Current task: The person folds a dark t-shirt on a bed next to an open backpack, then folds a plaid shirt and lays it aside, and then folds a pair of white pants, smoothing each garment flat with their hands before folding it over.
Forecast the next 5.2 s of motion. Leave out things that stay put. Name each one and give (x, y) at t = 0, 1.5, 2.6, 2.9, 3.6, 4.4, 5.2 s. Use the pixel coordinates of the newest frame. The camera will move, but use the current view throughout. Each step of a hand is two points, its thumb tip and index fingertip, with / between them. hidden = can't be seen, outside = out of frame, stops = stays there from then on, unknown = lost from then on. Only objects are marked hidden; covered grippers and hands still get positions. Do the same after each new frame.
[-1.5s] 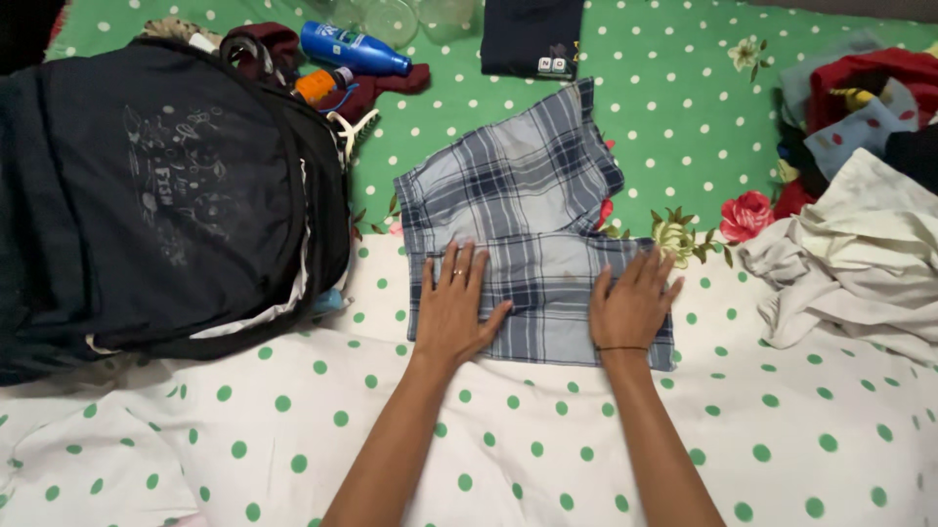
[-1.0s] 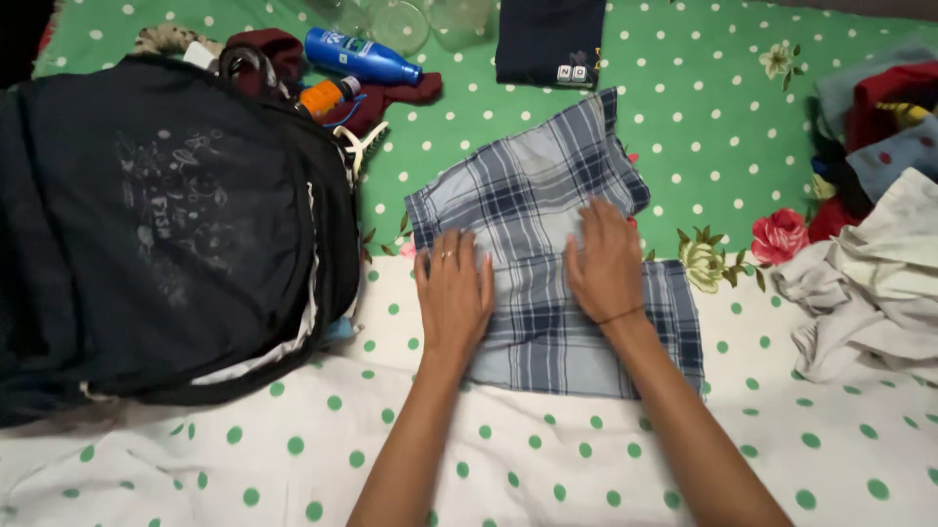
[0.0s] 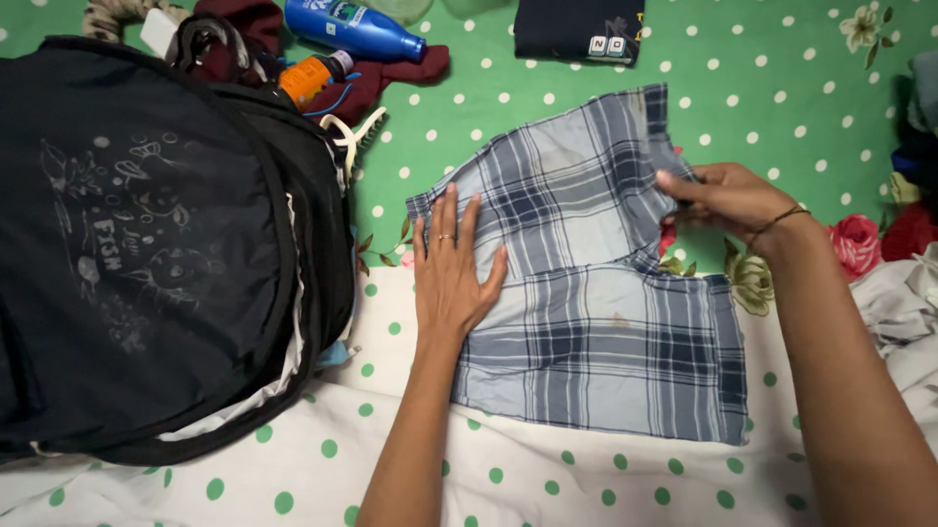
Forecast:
blue plaid shorts: (575, 275) (576, 288) (592, 359) (584, 352) (578, 324) (566, 354) (573, 364)
left hand: (501, 250)/(473, 195) (437, 202)/(430, 182) (454, 415)/(455, 387) (535, 366)/(539, 315) (531, 368)/(521, 315) (476, 330)/(471, 288) (458, 353)/(468, 330)
right hand: (664, 180)/(673, 202) (689, 167)/(690, 154) (730, 433)/(724, 425) (613, 355)/(627, 318) (703, 359)/(736, 346) (622, 311)/(637, 276) (645, 310)/(678, 298)

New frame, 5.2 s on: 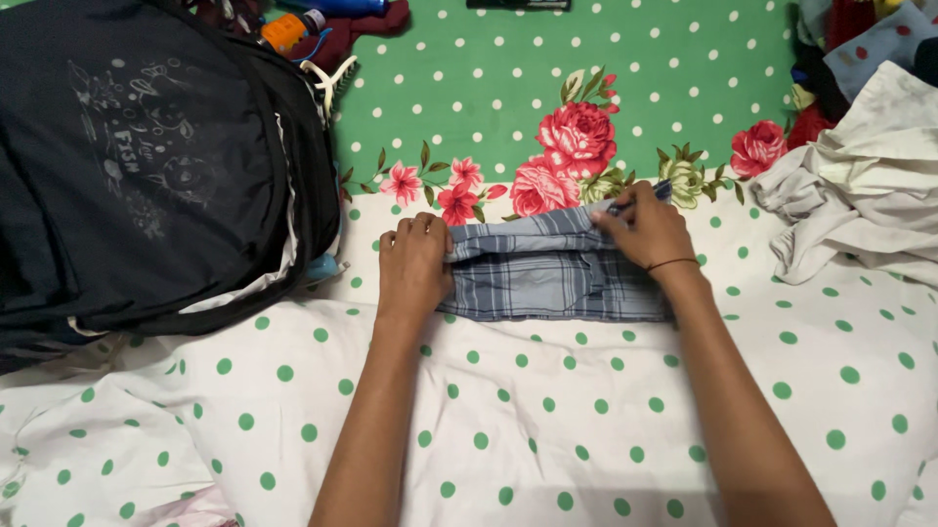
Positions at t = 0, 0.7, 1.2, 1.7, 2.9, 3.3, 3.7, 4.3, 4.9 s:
blue plaid shorts: (539, 266) (535, 253) (547, 242) (540, 228) (533, 231) (546, 225) (548, 228) (572, 229) (567, 234)
left hand: (438, 265)/(444, 241) (460, 217)/(433, 213) (456, 225)/(443, 197) (426, 252)/(439, 233) (461, 241)/(432, 205) (436, 233)/(433, 240) (442, 238)/(408, 214) (492, 257)/(482, 208) (482, 250)/(464, 222)
right hand: (599, 219)/(626, 206) (580, 165)/(600, 162) (638, 185)/(651, 165) (651, 275)/(634, 265) (603, 211)/(638, 181) (499, 251)/(513, 204) (458, 249)/(457, 207) (501, 227)/(541, 196) (499, 240)/(502, 219)

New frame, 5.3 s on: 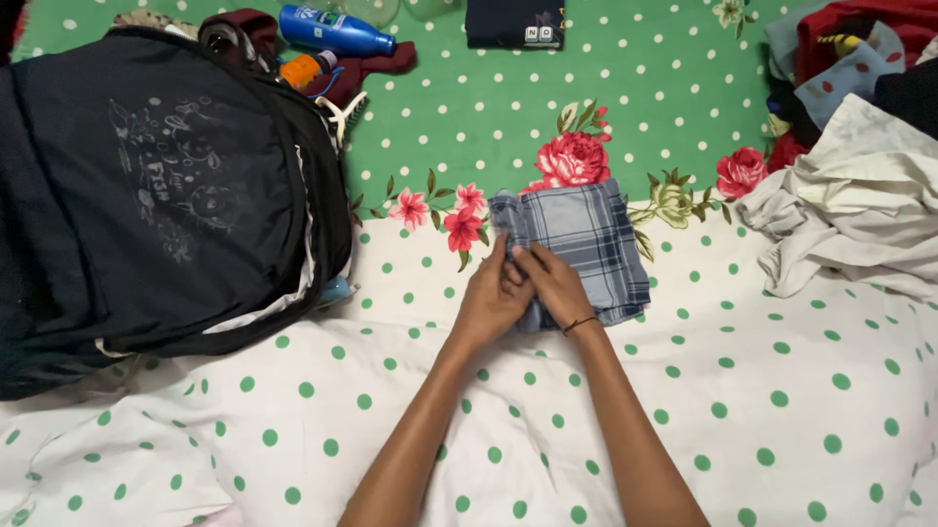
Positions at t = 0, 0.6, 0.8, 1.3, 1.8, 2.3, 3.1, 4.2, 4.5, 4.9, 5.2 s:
blue plaid shorts: (572, 252) (576, 255) (580, 253) (581, 254) (582, 253) (579, 253) (535, 250) (524, 134) outside (466, 19) (470, 21)
left hand: (530, 284)/(503, 233) (536, 309)/(513, 234) (551, 298)/(515, 232) (541, 300)/(499, 233) (515, 274)/(502, 222) (483, 240)/(484, 219) (543, 281)/(543, 228) (451, 180)/(436, 104) (445, 187)/(441, 74) (440, 188)/(432, 88) (442, 182)/(437, 114)
right hand: (523, 255)/(521, 254) (515, 242)/(531, 208) (519, 237)/(540, 185) (535, 249)/(538, 213) (516, 257)/(540, 208) (523, 259)/(537, 225) (551, 252)/(557, 227) (554, 165)/(558, 130) (495, 50)/outside (470, 71)/(485, 19) (487, 98)/(513, 39)

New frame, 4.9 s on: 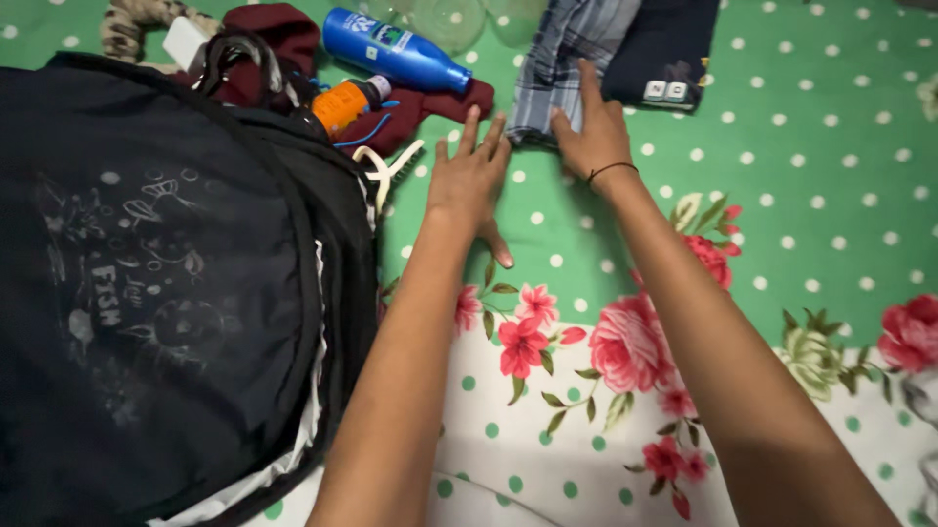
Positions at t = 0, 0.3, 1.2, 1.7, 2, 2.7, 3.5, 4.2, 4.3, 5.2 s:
off-white pants: (923, 403) (923, 403) outside outside outside (766, 382) (617, 424) (622, 504) (633, 504) outside
cream white garment: outside outside outside outside outside (821, 358) (620, 366) (606, 327) (628, 326) outside
left hand: (493, 264)/(502, 136) (495, 253)/(504, 171) (772, 352)/(797, 347) (915, 427)/(937, 418) outside (669, 402)/(693, 379) (459, 345)/(434, 335) (540, 429)/(536, 389) (567, 430)/(569, 397) (808, 432)/(829, 417)
right hand: (554, 116)/(587, 54) (571, 159)/(622, 90) outside outside outside outside/(718, 526) (743, 508)/(744, 458) (604, 358)/(606, 328) (677, 341)/(694, 309) outside

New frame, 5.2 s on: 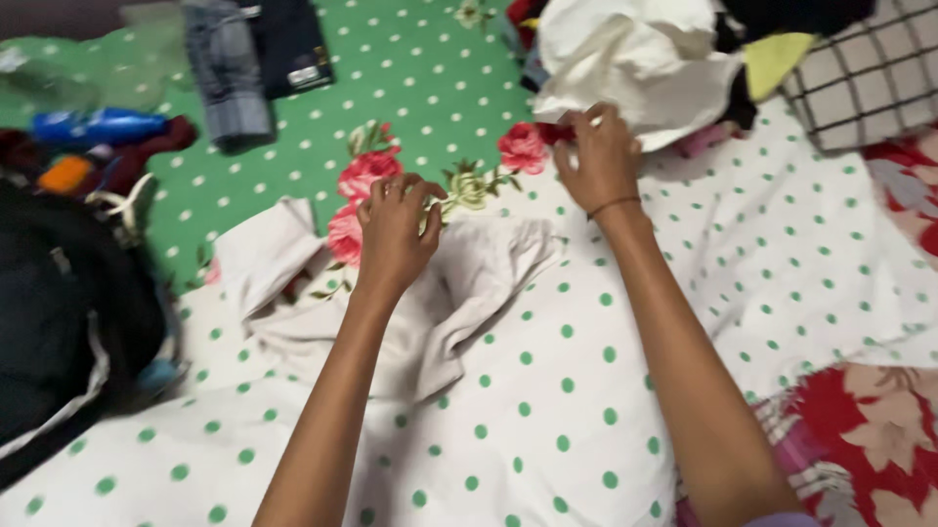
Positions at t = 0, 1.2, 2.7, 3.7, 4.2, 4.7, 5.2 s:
off-white pants: (418, 307) (379, 308) (380, 255) (367, 193) (384, 206) (389, 205) (451, 188)
left hand: (436, 211)/(439, 197) (237, 298)/(224, 291) (243, 223)/(218, 207) (238, 251)/(223, 222) (295, 291)/(276, 272) (295, 303)/(262, 270) (342, 302)/(317, 271)
right hand: (558, 153)/(564, 124) (467, 232)/(473, 227) (499, 150)/(501, 141) (503, 211)/(476, 181) (515, 175)/(538, 182) (510, 178)/(520, 155) (573, 187)/(569, 126)

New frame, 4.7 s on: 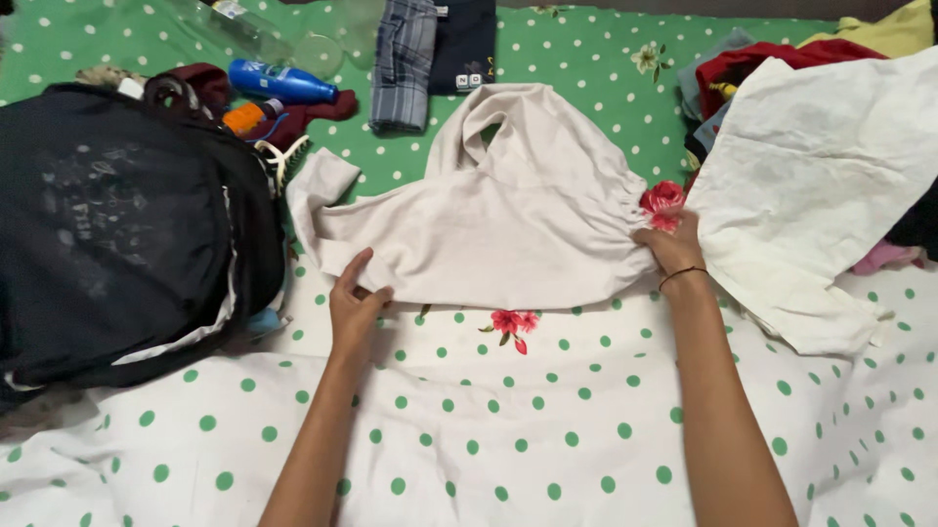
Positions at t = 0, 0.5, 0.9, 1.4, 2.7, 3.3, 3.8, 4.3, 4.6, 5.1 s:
off-white pants: (506, 227) (569, 227) (565, 245) (551, 243) (569, 245) (577, 247) (560, 245) (551, 248) stops
black backpack: (135, 237) (135, 237) (135, 237) (135, 237) (135, 237) (135, 237) (101, 252) (50, 254) (47, 248) (64, 250)
left hand: (390, 293)/(371, 252) (433, 306)/(419, 269) (432, 295)/(409, 269) (428, 293)/(410, 279) (352, 273)/(322, 238) (386, 307)/(405, 289) (321, 281)/(273, 242) (273, 288)/(232, 245) (258, 253)/(258, 238) (198, 248)/(216, 201)
right hand: (633, 234)/(650, 214) (702, 264)/(717, 200) (710, 284)/(711, 261) (609, 258)/(619, 241) (448, 285)/(475, 236) (451, 285)/(476, 236) (452, 285)/(479, 237) (452, 285)/(479, 236) (453, 284)/(483, 237) (396, 295)/(401, 249)

